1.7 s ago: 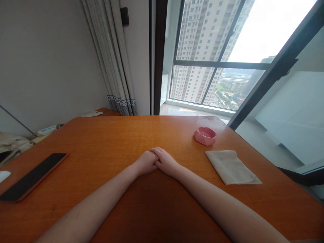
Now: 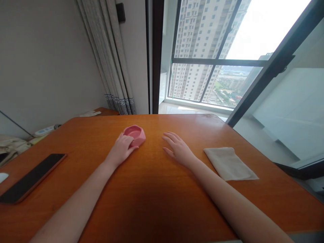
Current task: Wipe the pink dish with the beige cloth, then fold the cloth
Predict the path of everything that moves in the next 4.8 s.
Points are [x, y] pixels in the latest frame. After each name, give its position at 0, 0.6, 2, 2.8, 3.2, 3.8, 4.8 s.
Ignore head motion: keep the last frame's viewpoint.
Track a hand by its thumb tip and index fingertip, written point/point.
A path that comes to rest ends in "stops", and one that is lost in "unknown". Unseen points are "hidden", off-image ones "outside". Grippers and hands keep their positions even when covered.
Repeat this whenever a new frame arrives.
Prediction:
pink dish: [135, 135] [110, 135] stops
beige cloth: [229, 164] hidden [132, 167] [93, 170] stops
left hand: [138, 148]/[135, 145] [118, 141]/[115, 137] [132, 175]/[133, 160] [146, 164]/[148, 165] [164, 153]/[165, 152] [162, 155]/[164, 155] [122, 139]/[115, 133]

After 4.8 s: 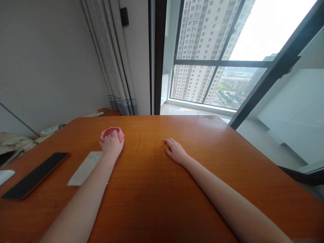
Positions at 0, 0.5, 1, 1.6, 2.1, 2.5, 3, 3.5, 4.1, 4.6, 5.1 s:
pink dish: [112, 134] [145, 134] [157, 140] [157, 143] [157, 143] [157, 143] [157, 143] [156, 140] [155, 135] stops
beige cloth: [91, 169] [91, 169] [91, 169] [91, 169] [100, 167] [135, 157] [179, 129] [161, 142] [163, 143] [162, 144] [163, 146]
left hand: [123, 139]/[117, 133] [149, 143]/[146, 143] [162, 152]/[159, 152] [149, 144]/[149, 138] [94, 161]/[86, 162] [138, 151]/[138, 149] [152, 137]/[151, 130] [152, 141]/[152, 134] [152, 142]/[152, 134] [155, 141]/[150, 129] [157, 142]/[150, 129]
right hand: [167, 148]/[163, 142] [166, 146]/[163, 141] [167, 141]/[163, 137] [167, 141]/[162, 139] [168, 140]/[163, 138] [162, 147]/[160, 135] [175, 138]/[173, 135] [155, 153]/[158, 149] [161, 147]/[158, 150] [160, 149]/[157, 149] [160, 150]/[158, 150]

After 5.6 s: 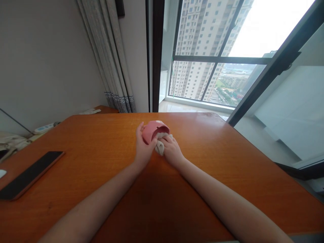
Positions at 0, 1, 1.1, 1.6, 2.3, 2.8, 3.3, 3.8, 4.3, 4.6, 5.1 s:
beige cloth: [161, 144] [155, 148] [155, 148] [157, 150] [160, 149] [159, 148] [161, 149] [161, 149] [160, 149] [161, 148] [163, 147]
left hand: [155, 139]/[145, 123] [149, 136]/[151, 124] [148, 136]/[150, 124] [151, 138]/[149, 124] [153, 139]/[148, 122] [154, 139]/[148, 124] [158, 141]/[150, 125] [158, 142]/[151, 123] [155, 141]/[152, 124] [157, 140]/[151, 123] [158, 140]/[148, 126]

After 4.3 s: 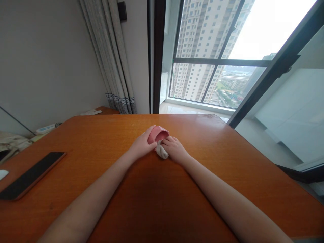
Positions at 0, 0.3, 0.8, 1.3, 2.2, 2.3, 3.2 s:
left hand: [157, 143]/[154, 125] [158, 141]/[152, 125] [160, 141]/[150, 127] [159, 141]/[148, 128] [157, 140]/[146, 125] [158, 140]/[146, 127] [153, 141]/[149, 128]

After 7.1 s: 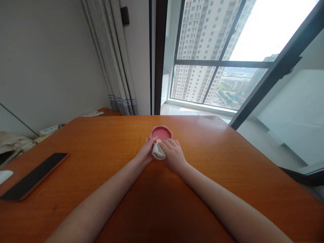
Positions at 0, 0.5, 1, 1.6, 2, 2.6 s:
pink dish: [161, 135] [158, 135] [157, 138] [159, 137] [157, 138] [155, 138]
beige cloth: [158, 151] [156, 152] [155, 153] [155, 154] [150, 158] [154, 157]
left hand: [157, 136]/[158, 136] [156, 138]/[153, 138] stops
right hand: [161, 150]/[159, 145] [158, 151]/[156, 144] [158, 152]/[157, 149] [158, 151]/[158, 151] [155, 154]/[152, 152] [156, 153]/[154, 152]

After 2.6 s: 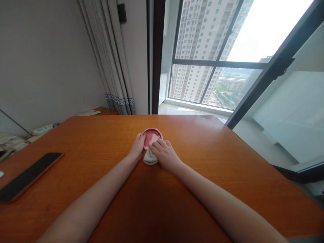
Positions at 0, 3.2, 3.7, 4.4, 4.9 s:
pink dish: [152, 138] [158, 146] [159, 145] stops
beige cloth: [150, 157] [171, 140] [172, 138] stops
left hand: [148, 133]/[148, 135] [155, 138]/[155, 136] stops
right hand: [152, 153]/[150, 151] [167, 137]/[162, 135] stops

